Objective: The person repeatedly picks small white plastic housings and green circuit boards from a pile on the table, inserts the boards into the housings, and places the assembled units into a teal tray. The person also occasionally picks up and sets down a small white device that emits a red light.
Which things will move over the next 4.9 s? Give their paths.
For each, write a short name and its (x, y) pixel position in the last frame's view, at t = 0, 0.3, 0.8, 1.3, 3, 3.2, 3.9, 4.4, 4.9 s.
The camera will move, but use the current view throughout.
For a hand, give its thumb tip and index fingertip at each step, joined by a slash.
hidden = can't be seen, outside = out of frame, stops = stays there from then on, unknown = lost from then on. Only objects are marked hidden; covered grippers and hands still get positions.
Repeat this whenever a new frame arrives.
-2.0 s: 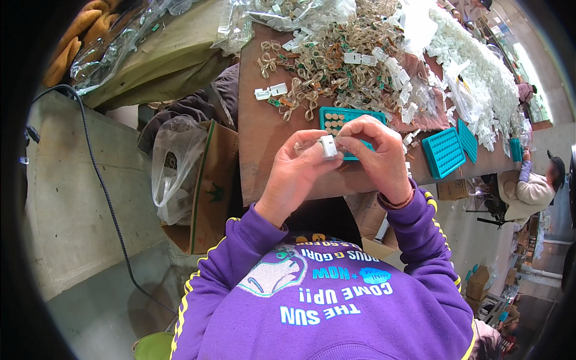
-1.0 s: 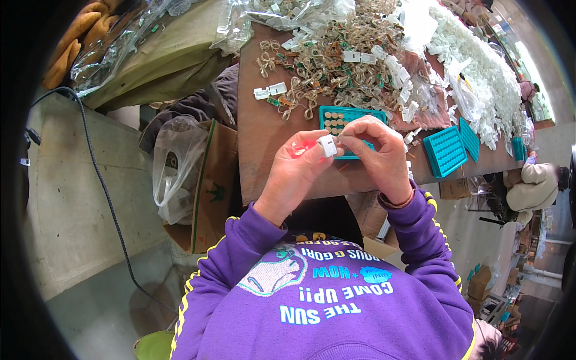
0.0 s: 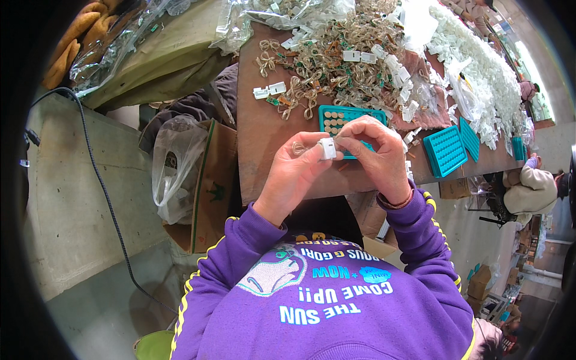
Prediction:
white hinged plastic housing: (328, 148) (330, 151) (328, 151) (328, 151) (330, 152) (328, 148) (334, 149) (332, 144) (345, 136)
LED wire bundle with green circuit board: (300, 148) (302, 151) (300, 150) (299, 150) (301, 152) (302, 151) (322, 170) (321, 162) (334, 155)
left hand: (317, 145)/(326, 135) (319, 147)/(327, 136) (315, 148)/(324, 135) (316, 148)/(324, 130) (316, 146)/(322, 127) (317, 147)/(323, 129) (315, 149)/(325, 134) (320, 142)/(325, 129) (332, 135)/(340, 124)
right hand: (342, 141)/(344, 137) (342, 141)/(343, 137) (343, 143)/(342, 140) (341, 142)/(342, 138) (367, 129)/(368, 124) (380, 126)/(381, 122) (361, 160)/(366, 135) (366, 125)/(365, 115) (368, 130)/(368, 121)

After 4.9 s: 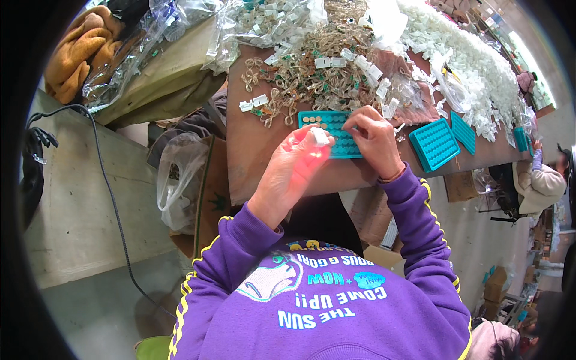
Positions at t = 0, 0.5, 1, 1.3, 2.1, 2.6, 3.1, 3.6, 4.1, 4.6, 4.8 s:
white hinged plastic housing: (320, 136) (326, 135) (323, 132) (333, 136) (337, 137) (338, 138) (338, 138) (335, 133) (333, 134) (340, 128) (339, 120)
LED wire bundle with green circuit board: (311, 155) (302, 140) (313, 148) (309, 135) (314, 136) (311, 139) (313, 141) (310, 142) (310, 139) (313, 134) (313, 130)
left hand: (306, 135)/(316, 126) (312, 130)/(322, 121) (312, 129)/(319, 121) (319, 131)/(325, 124) (323, 133)/(328, 125) (324, 133)/(328, 125) (326, 134)/(331, 126) (334, 138)/(330, 131) (331, 135)/(324, 132) (327, 127)/(333, 119) (330, 124)/(331, 116)
right hand: (349, 132)/(347, 122) (346, 131)/(349, 125) (343, 139)/(342, 120) (339, 144)/(334, 123) (342, 146)/(339, 128) (342, 147)/(339, 129) (341, 146)/(341, 130) (344, 140)/(343, 129) (341, 137)/(339, 125) (347, 119)/(343, 110) (343, 120)/(330, 110)

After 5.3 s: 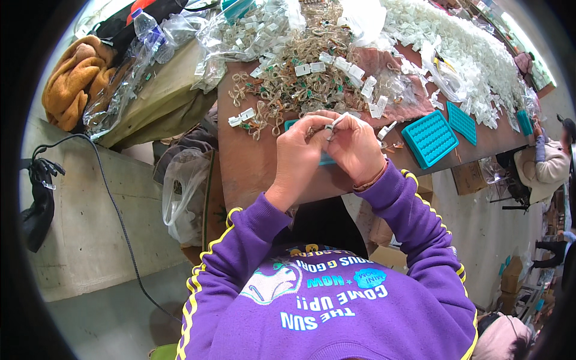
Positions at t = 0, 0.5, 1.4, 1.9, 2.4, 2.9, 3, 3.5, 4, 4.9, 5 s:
white hinged plastic housing: (333, 127) (336, 120) (333, 108) (318, 110) (324, 116) (313, 118) (309, 117) (258, 111) (275, 140) (282, 139) (281, 138)
LED wire bundle with green circuit board: (313, 131) (316, 125) (312, 114) (298, 121) hidden hidden hidden (431, 90) hidden hidden hidden
left hand: (327, 131)/(330, 121) (329, 126)/(329, 118) (327, 113)/(328, 106) (310, 119)/(307, 110) (316, 128)/(317, 119) (305, 125)/(302, 120) (304, 124)/(301, 119) (247, 116)/(248, 108) (263, 142)/(267, 136) (274, 145)/(275, 139) (273, 145)/(275, 137)
right hand: (336, 121)/(315, 113) (344, 122)/(333, 109) (346, 119)/(336, 107) (339, 117)/(328, 112) (325, 128)/(327, 125) (317, 131)/(322, 127) (319, 127)/(323, 124) (436, 81)/(436, 80) (468, 68)/(470, 67) (339, 120)/(337, 115) (339, 120)/(334, 113)

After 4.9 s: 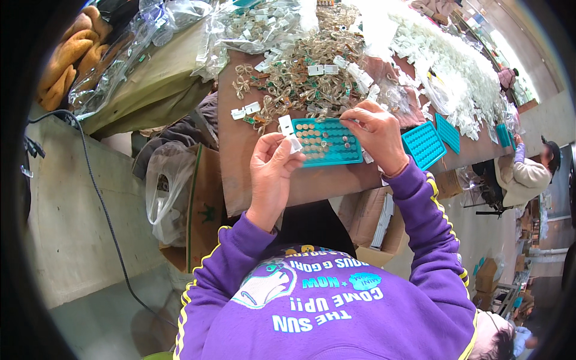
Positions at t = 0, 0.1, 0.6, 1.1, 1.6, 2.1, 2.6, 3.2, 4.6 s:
white hinged plastic housing: (291, 136) (290, 135) (297, 132) (266, 142) (282, 153) (294, 153) (311, 165) (302, 151) (304, 154)
LED wire bundle with green circuit board: (340, 119) (334, 119) (346, 157) (320, 145) (329, 177) (330, 186) (329, 208) (323, 187) (334, 176)
left hand: (283, 142)/(283, 135) (283, 142)/(282, 134) (291, 138)/(295, 128) (293, 143)/(288, 132) (290, 151)/(296, 136) (299, 166)/(288, 150) (308, 182)/(302, 170) (302, 161)/(295, 155) (305, 161)/(295, 158)
right hand: (346, 123)/(344, 118) (347, 123)/(344, 116) (323, 145)/(321, 136) (328, 152)/(333, 122) (321, 148)/(318, 142) (314, 161)/(306, 159) (318, 178)/(316, 178) (316, 171)/(312, 169) (316, 169)/(319, 166)

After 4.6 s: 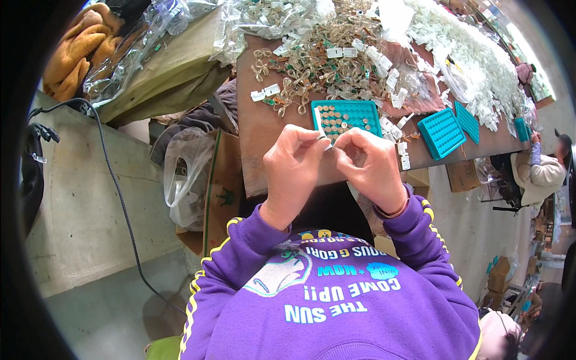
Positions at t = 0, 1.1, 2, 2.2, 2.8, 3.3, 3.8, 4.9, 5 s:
white hinged plastic housing: (324, 134) (310, 119) (317, 121) (320, 123) (322, 124) (323, 123) (323, 121) stops
LED wire bundle with green circuit board: (354, 157) hidden (319, 163) (322, 163) (322, 163) (325, 164) (329, 161) (327, 163) (320, 162)
button cell battery: (364, 121) (364, 121) (367, 120) (371, 120) hidden hidden (318, 125) hidden hidden
button cell battery: (367, 127) (367, 127) (367, 127) (367, 127) (367, 126) (347, 126) (319, 126) hidden hidden
left hand: (325, 141)/(315, 138) (297, 121)/(304, 116) (304, 124)/(309, 120) (307, 125)/(312, 120) (309, 126)/(314, 122) (311, 126)/(315, 122) (315, 126)/(316, 122) (309, 122)/(317, 120) (307, 122)/(314, 119)
right hand: (336, 149)/(339, 146) (377, 120)/(375, 111) (371, 120)/(371, 116) (375, 123)/(373, 118) (371, 128)/(372, 126) (370, 124)/(369, 119) (330, 128)/(330, 121) (336, 126)/(327, 116) (359, 108)/(357, 94)

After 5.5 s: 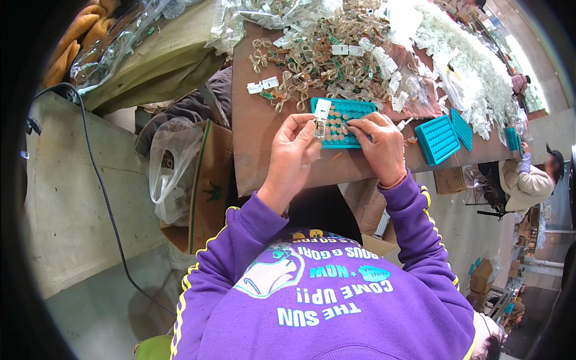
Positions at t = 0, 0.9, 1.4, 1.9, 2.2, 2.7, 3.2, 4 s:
white hinged plastic housing: (321, 121) (320, 122) (331, 130) (325, 133) (328, 134) (330, 133) (316, 130) (322, 134)
left hand: (307, 123)/(314, 118) (311, 124)/(314, 120) (313, 128)/(322, 121) (312, 129)/(330, 123) (324, 137)/(329, 129) (317, 136)/(328, 130) (302, 126)/(311, 119) (308, 133)/(315, 122)
right hand: (354, 128)/(355, 125) (332, 134)/(325, 123) (330, 125)/(330, 110) (329, 145)/(325, 125) (333, 146)/(331, 127) (331, 146)/(333, 133) (411, 110)/(414, 100) (424, 99)/(422, 98)

